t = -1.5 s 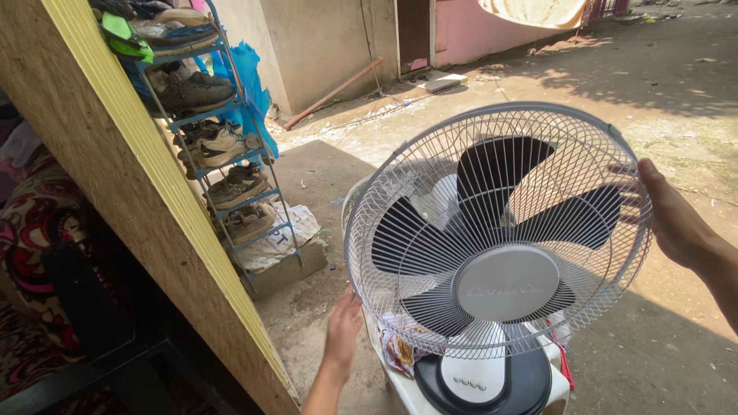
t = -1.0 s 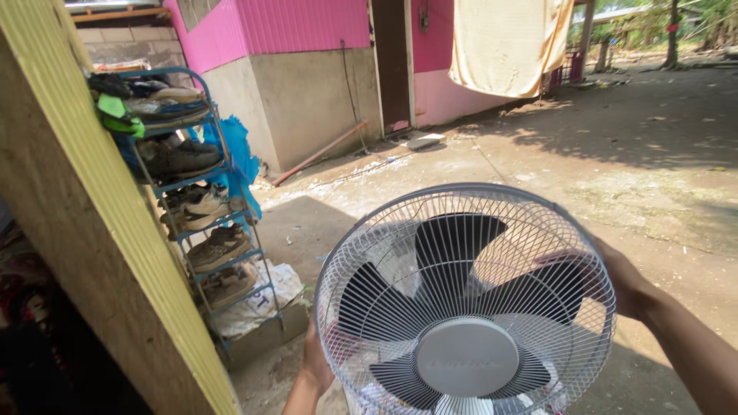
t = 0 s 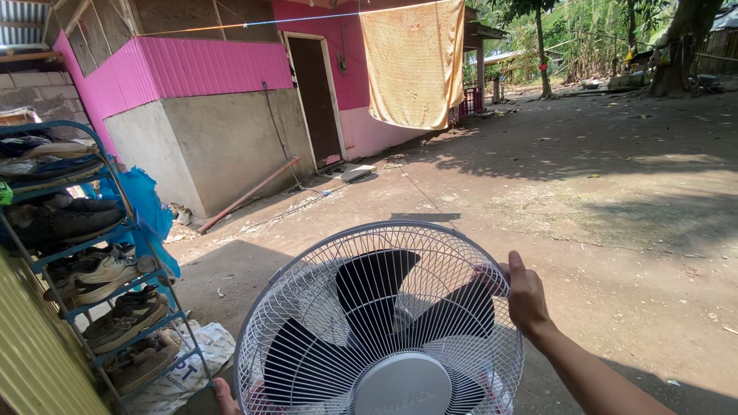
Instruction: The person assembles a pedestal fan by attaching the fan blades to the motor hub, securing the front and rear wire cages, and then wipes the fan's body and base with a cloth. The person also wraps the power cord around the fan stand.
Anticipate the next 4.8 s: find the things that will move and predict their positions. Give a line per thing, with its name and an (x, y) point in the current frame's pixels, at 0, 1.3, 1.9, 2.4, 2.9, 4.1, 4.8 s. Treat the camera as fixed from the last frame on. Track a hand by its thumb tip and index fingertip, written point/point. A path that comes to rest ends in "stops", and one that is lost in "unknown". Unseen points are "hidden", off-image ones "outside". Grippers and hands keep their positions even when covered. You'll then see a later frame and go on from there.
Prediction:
white and black electric fan: (386, 357) (390, 371) (392, 363) (394, 369) (398, 371) (403, 361) (403, 361)
left hand: (233, 357)/(264, 352) outside/(303, 402) outside outside outside/(215, 403) outside outside
right hand: (513, 254)/(481, 275) (473, 291)/(470, 243) (474, 283)/(480, 255) (484, 283)/(485, 265) (497, 284)/(497, 255) outside outside

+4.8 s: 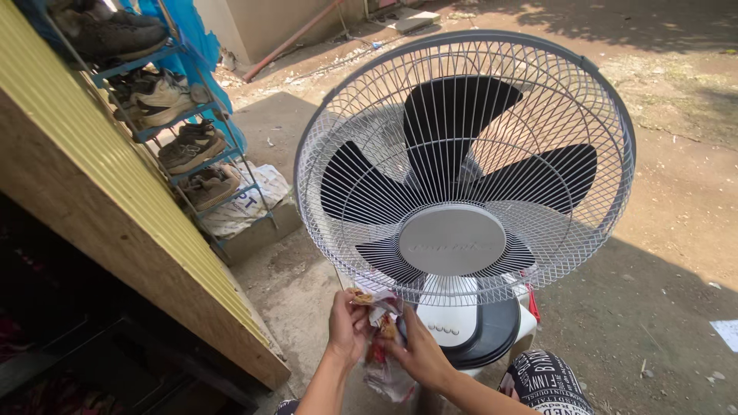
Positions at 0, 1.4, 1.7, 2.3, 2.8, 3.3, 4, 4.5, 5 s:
white and black electric fan: (455, 217) (453, 219) (454, 214) (441, 214) (436, 220) (434, 223) (444, 224) (446, 223) (423, 216)
patterned wiping cloth: (381, 329) (313, 196) (348, 287) (486, 116) (484, 76) (548, 134) (525, 198) (456, 277) (482, 326)
left hand: (343, 294)/(354, 298) (284, 180)/(311, 174) (285, 171)/(311, 168) (328, 110)/(326, 120) (322, 118)/(320, 128) (318, 112)/(317, 122) (323, 114)/(323, 127) (324, 111)/(324, 123) (347, 294)/(319, 295)
right hand: (388, 339)/(394, 306) (328, 217)/(291, 189) (348, 304)/(325, 284) (487, 129)/(487, 83) (479, 131)/(472, 83) (557, 159)/(565, 117) (505, 244)/(516, 217) (451, 329)/(443, 298) (492, 338)/(477, 320)

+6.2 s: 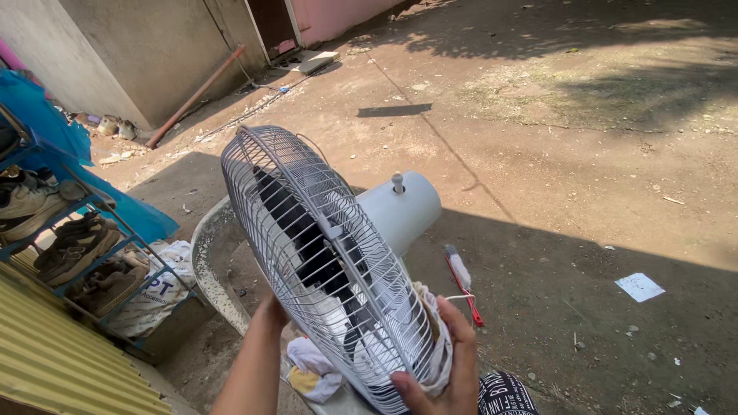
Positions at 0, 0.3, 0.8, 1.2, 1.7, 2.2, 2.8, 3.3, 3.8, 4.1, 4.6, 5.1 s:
white and black electric fan: (340, 265) (337, 272) (346, 285) (341, 288) (337, 279) (340, 274) (355, 253) (339, 247) (329, 255) (331, 257) (331, 261) (344, 257)
patterned wiping cloth: (434, 340) (384, 333) (279, 214) (381, 371) (356, 293) (412, 305) (400, 286) (377, 294) (418, 300) (350, 170) (348, 191) (405, 303)
left hand: (261, 253)/(286, 254) (199, 209)/(252, 201) (245, 188)/(211, 165) (226, 192)/(212, 168) (229, 194)/(212, 170) (233, 188)/(217, 164) (244, 152)/(251, 120) (258, 138)/(235, 111) (360, 220)/(348, 215) (359, 230)/(349, 221) (362, 237)/(329, 219) (359, 237)/(324, 206)
right hand: (401, 362)/(443, 302) (365, 356)/(391, 318) (307, 260)/(286, 220) (375, 399)/(361, 389) (354, 308)/(347, 279) (380, 300)/(380, 259) (381, 288)/(404, 263) (360, 297)/(389, 274) (402, 285)/(403, 263) (360, 174)/(348, 164) (345, 198)/(332, 190) (384, 220)/(363, 230)

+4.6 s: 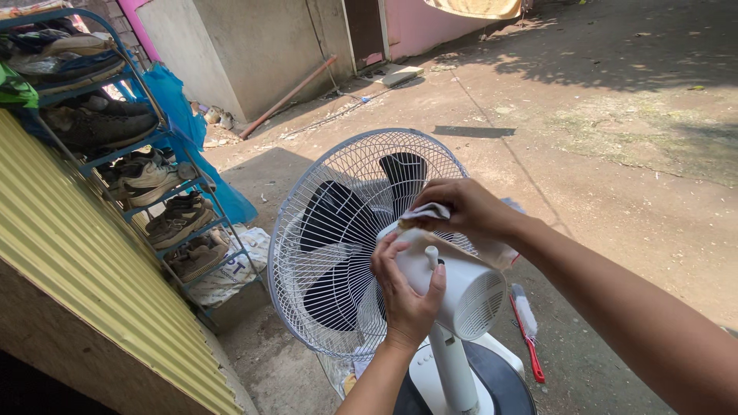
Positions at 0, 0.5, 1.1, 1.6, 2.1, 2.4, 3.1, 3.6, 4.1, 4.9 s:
white and black electric fan: (404, 282) (416, 281) (419, 288) (409, 284) (412, 289) (417, 284) (408, 286) (405, 284) stops
patterned wiping cloth: (432, 217) (471, 340) (466, 257) (449, 292) (506, 299) (450, 350) (419, 347) (425, 349) (442, 334) (497, 356)
left hand: (443, 268)/(411, 243) (438, 266)/(407, 228) (424, 242)/(421, 225) (430, 214)/(407, 218) (441, 248)/(416, 230) (438, 244)/(416, 229) (437, 238)/(413, 229) (438, 237)/(414, 226) (428, 319)/(399, 313) (457, 337)/(437, 323)
right hand: (428, 223)/(416, 213) (461, 251)/(437, 256) (457, 260)/(452, 229) (399, 321)/(384, 285) (471, 283)/(479, 246) (490, 312)/(468, 302) (438, 319)/(446, 312) (436, 352)/(454, 330) (432, 356)/(448, 331) (460, 357)/(453, 341)

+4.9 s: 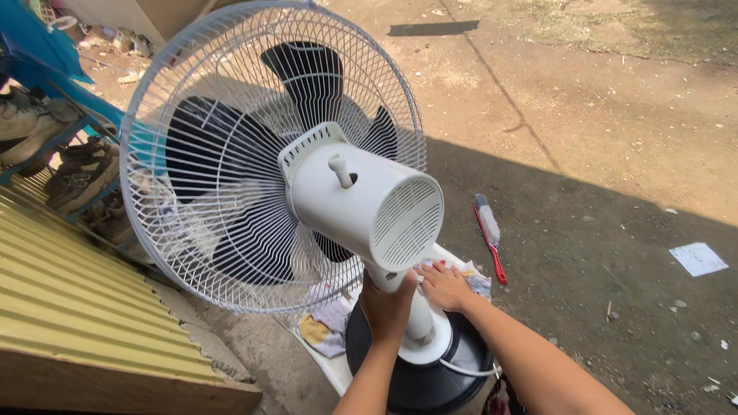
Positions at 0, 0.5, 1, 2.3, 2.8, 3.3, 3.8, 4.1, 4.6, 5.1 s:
white and black electric fan: (340, 219) (346, 212) (328, 235) (294, 262) (257, 232) (279, 259) (282, 269) (270, 265) (257, 271) (295, 252)
patterned wiping cloth: (461, 277) (466, 292) (461, 297) (430, 367) (346, 278) (399, 396) (464, 341) (433, 353) (458, 404) (514, 394)
white power cord: (470, 371) (470, 371) (470, 371) (470, 371) (470, 371) (470, 371) (470, 371) (470, 371) (420, 396) outside
left hand: (410, 271)/(388, 258) (409, 270)/(384, 260) (408, 264)/(385, 255) (429, 270)/(421, 258) (419, 277)/(409, 257) (416, 278)/(409, 265) (411, 278)/(402, 265) (408, 276)/(398, 263) (407, 275)/(395, 262) (419, 294)/(393, 277)
right hand: (423, 284)/(417, 268) (454, 308)/(460, 284) (459, 312)/(446, 290) (418, 388)/(397, 361) (340, 303)/(338, 283) (414, 400)/(394, 376) (458, 356)/(449, 339) (438, 358)/(436, 342) (453, 386)/(460, 369) (463, 357)/(468, 341)

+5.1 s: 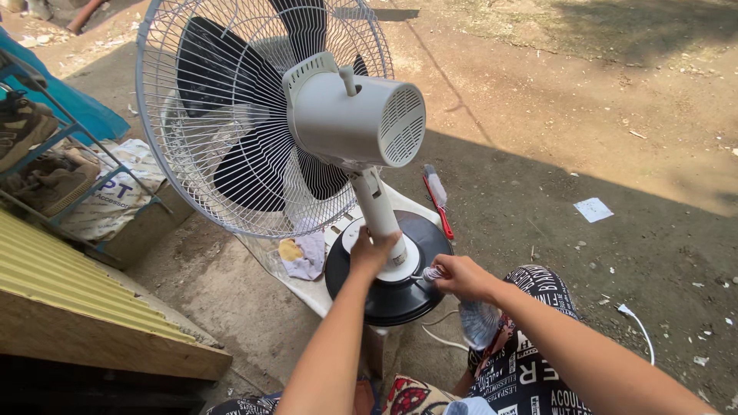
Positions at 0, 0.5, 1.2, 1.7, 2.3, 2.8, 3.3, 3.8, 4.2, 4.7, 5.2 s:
patterned wiping cloth: (473, 309) (482, 329) (607, 235) (524, 255) (540, 246) (493, 254) (482, 244) (459, 246) (512, 236) (528, 209) (499, 127)
white power cord: (432, 323) (448, 326) (500, 251) (467, 247) (432, 235) (406, 241) (352, 193) (389, 225) (337, 223) (312, 178) outside
left hand: (397, 238)/(371, 229) (417, 291)/(425, 284) (406, 282)/(401, 283) (438, 229)/(437, 264) (333, 246)/(328, 245) (358, 255)/(338, 277) (294, 242)/(268, 223) (381, 230)/(359, 239) (194, 249)/(191, 264) (99, 218)/(110, 251) (61, 44)/(97, 38)
right hand: (433, 286)/(436, 274) (432, 303)/(441, 289) (547, 219)/(545, 220) (483, 216)/(491, 234) (497, 194)/(498, 216) (449, 204)/(452, 225) (456, 186)/(460, 215) (425, 191)/(431, 219) (480, 187)/(486, 214) (505, 156)/(509, 187) (509, 50)/(484, 74)

